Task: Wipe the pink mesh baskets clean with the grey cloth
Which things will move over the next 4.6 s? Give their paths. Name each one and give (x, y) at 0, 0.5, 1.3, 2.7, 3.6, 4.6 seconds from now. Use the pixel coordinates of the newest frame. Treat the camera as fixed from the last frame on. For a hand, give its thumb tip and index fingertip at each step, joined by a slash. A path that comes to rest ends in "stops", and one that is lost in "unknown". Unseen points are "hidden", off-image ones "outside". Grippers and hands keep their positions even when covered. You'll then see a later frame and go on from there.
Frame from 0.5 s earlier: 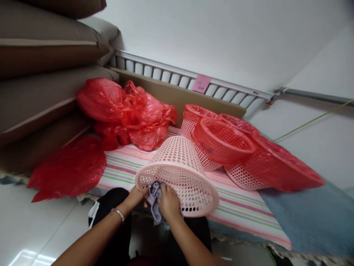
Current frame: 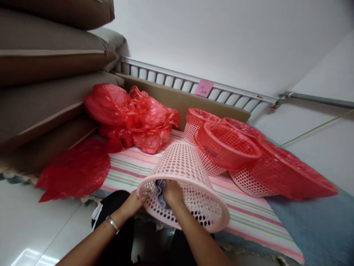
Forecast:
grey cloth with purple trim: (160, 193) (163, 182) stops
left hand: (150, 194)/(153, 189) outside/(135, 262) unknown
right hand: (167, 186)/(166, 177) (167, 175)/(169, 171) stops

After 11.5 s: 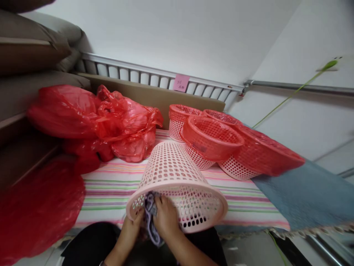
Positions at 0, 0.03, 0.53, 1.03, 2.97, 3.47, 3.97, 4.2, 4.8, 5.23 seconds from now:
grey cloth with purple trim: (152, 216) (151, 221) (158, 195) (161, 188) (149, 208) (154, 206) (159, 205) (155, 215) (158, 202) (161, 170)
right hand: (158, 212)/(155, 198) (158, 218)/(155, 204) (162, 179)/(160, 173) (162, 177)/(161, 173) (158, 217)/(155, 200) unknown

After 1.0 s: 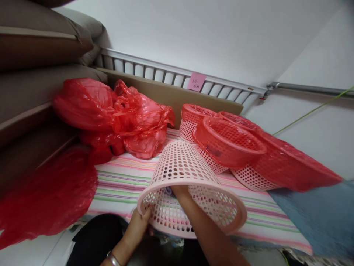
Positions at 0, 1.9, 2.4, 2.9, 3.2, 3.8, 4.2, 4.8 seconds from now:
grey cloth with purple trim: (169, 188) (157, 206) (162, 205) (166, 204) (162, 214) (167, 201) (170, 169) (162, 221)
right hand: (171, 177)/(170, 172) (165, 216)/(163, 198) unknown

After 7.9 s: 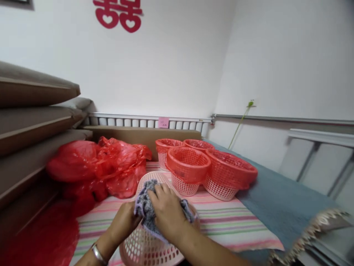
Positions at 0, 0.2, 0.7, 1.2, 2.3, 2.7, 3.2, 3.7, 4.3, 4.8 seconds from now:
pink mesh basket: (158, 218) (162, 217) (166, 221) (171, 226) (138, 248) (134, 256) (152, 243) (157, 243) (155, 242) (156, 245)
grey cloth with purple trim: (149, 208) (148, 210) (177, 210) (152, 214) (144, 202) (156, 204) (164, 194) (132, 209) (179, 203) (135, 204)
left hand: (143, 212)/(145, 217) (139, 221)/(142, 228) unknown
right hand: (158, 205)/(150, 196) (157, 209)/(153, 205) (185, 209)/(183, 202) (166, 205)/(161, 198) (155, 196)/(148, 190) (161, 201)/(159, 196) (173, 187)/(170, 185) (143, 201)/(140, 197) (184, 198)/(183, 196) (144, 197)/(143, 195)

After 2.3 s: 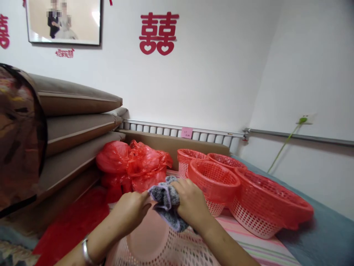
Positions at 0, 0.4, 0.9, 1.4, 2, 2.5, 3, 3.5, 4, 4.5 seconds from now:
pink mesh basket: (160, 236) (156, 243) (173, 237) (175, 242) (174, 239) (174, 243) (165, 240) (170, 233) (166, 233) (174, 232)
grey cloth with purple trim: (168, 200) (176, 207) (185, 198) (158, 201) (199, 212) (160, 199) (190, 217) (174, 200) (169, 196) (184, 204)
left hand: (149, 201)/(150, 202) (126, 216)/(129, 214) (147, 204)/(146, 209) (146, 210)/(147, 217) (143, 211)/(141, 214) (151, 203)/(147, 211) (138, 210)/(140, 203) (153, 200)/(153, 202) (140, 205)/(143, 199) (149, 200)/(145, 207)
right hand: (178, 197)/(171, 191) (181, 205)/(179, 200) (194, 195)/(191, 192) (167, 198)/(165, 194) (205, 209)/(204, 207) (168, 195)/(167, 193) (195, 212)/(195, 210) (183, 196)/(178, 192) (181, 192)/(178, 190) (195, 199)/(190, 193)

